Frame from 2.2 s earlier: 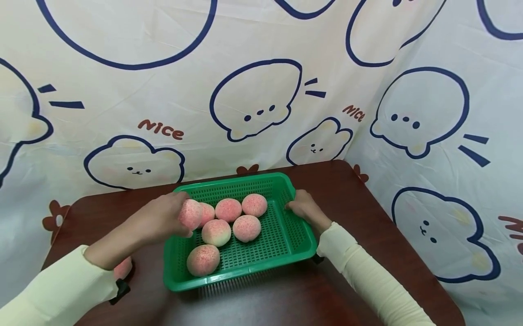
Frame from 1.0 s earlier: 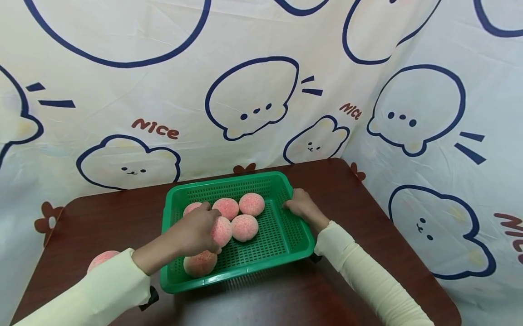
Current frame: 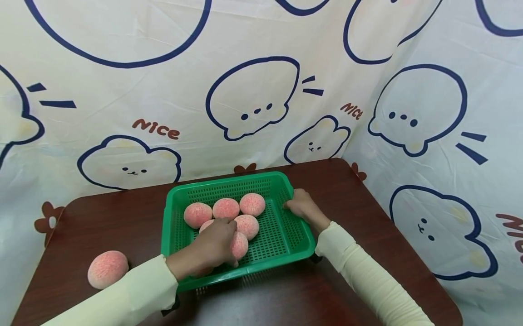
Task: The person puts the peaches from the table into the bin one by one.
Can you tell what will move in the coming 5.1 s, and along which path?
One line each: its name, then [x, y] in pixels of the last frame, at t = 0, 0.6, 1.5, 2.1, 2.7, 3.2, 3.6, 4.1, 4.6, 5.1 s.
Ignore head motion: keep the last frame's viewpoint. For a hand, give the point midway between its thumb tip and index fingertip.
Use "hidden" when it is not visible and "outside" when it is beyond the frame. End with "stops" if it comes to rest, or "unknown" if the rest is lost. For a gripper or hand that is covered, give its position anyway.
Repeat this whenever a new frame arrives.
left hand: [235, 253] [232, 253] [235, 256] [233, 257] [224, 248] [150, 221] [107, 247] [115, 266] [117, 272] [116, 272]

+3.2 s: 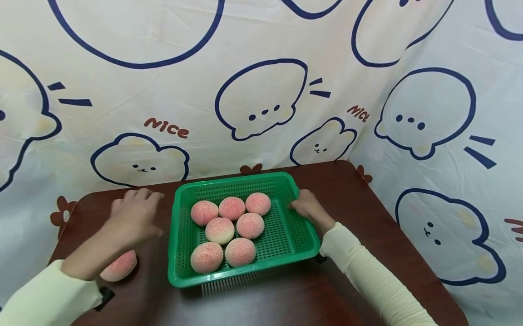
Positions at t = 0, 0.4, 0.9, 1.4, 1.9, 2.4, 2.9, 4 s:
pink peach: [119, 266] [119, 266] [119, 266] [122, 264] [123, 263] [120, 254] [125, 239] [172, 213]
left hand: [159, 217] [118, 241] [125, 260] [126, 265] [125, 265] [124, 257] [129, 237] [178, 214]

